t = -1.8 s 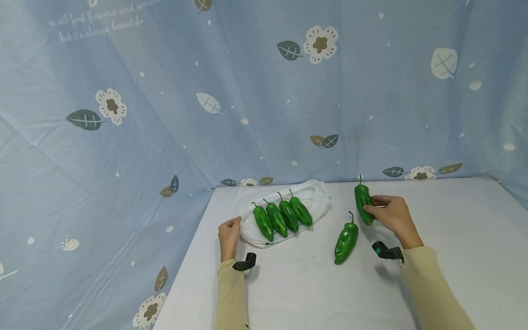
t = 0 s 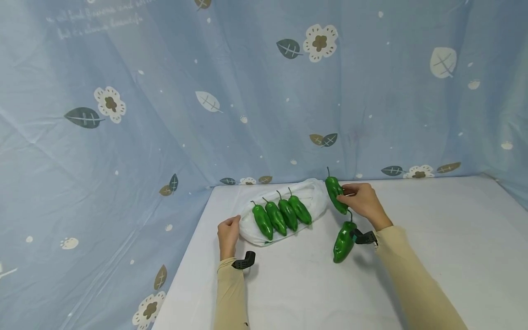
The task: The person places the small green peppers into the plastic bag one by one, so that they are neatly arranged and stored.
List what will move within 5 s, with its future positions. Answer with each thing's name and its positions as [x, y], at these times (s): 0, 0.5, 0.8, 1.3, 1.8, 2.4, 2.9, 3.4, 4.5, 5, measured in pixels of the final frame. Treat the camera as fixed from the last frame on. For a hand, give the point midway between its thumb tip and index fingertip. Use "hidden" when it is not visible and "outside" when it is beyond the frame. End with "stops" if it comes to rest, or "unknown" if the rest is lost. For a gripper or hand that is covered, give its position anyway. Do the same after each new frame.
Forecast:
small green pepper: [336, 194] [328, 194] [322, 195] [316, 197] [312, 201] [309, 203] stops
right hand: [340, 193] [331, 192] [325, 193] [319, 196] [315, 200] [312, 203] [310, 205] [310, 206] [316, 197] [325, 193]

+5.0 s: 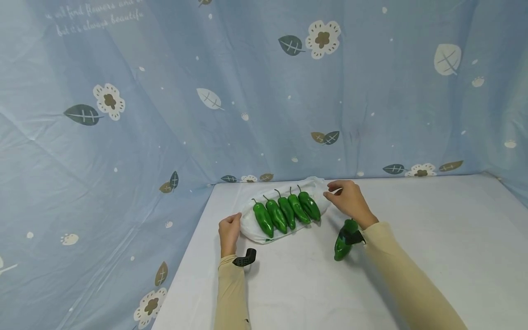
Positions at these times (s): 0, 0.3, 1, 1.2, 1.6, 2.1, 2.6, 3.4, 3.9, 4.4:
small green pepper: [344, 241] [344, 241] [344, 241] [344, 241] [344, 241] [344, 241] [344, 241] [344, 241] [338, 229] [336, 227]
right hand: [326, 191] [333, 190] [348, 195] [351, 197] [356, 201] [360, 206] [360, 217] [355, 226] [352, 227] [350, 228]

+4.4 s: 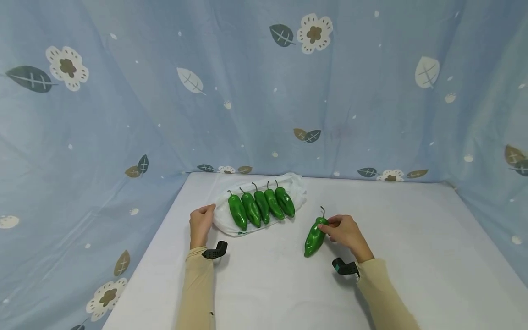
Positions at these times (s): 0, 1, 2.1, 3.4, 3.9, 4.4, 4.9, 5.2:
small green pepper: [316, 236] [316, 236] [320, 233] [321, 216] [320, 206] [316, 201] [314, 197] [312, 195]
right hand: [323, 227] [322, 228] [324, 221] [324, 203] [322, 193] [317, 187] [314, 183] [311, 182]

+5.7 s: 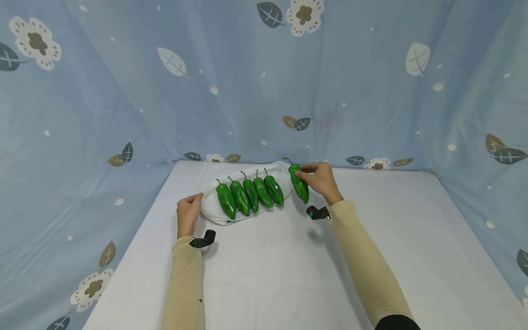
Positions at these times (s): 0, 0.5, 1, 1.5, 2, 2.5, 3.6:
small green pepper: [299, 183] [295, 183] [292, 183] [289, 183] [287, 185] stops
right hand: [298, 170] [292, 170] [289, 172] [285, 173] [283, 174] stops

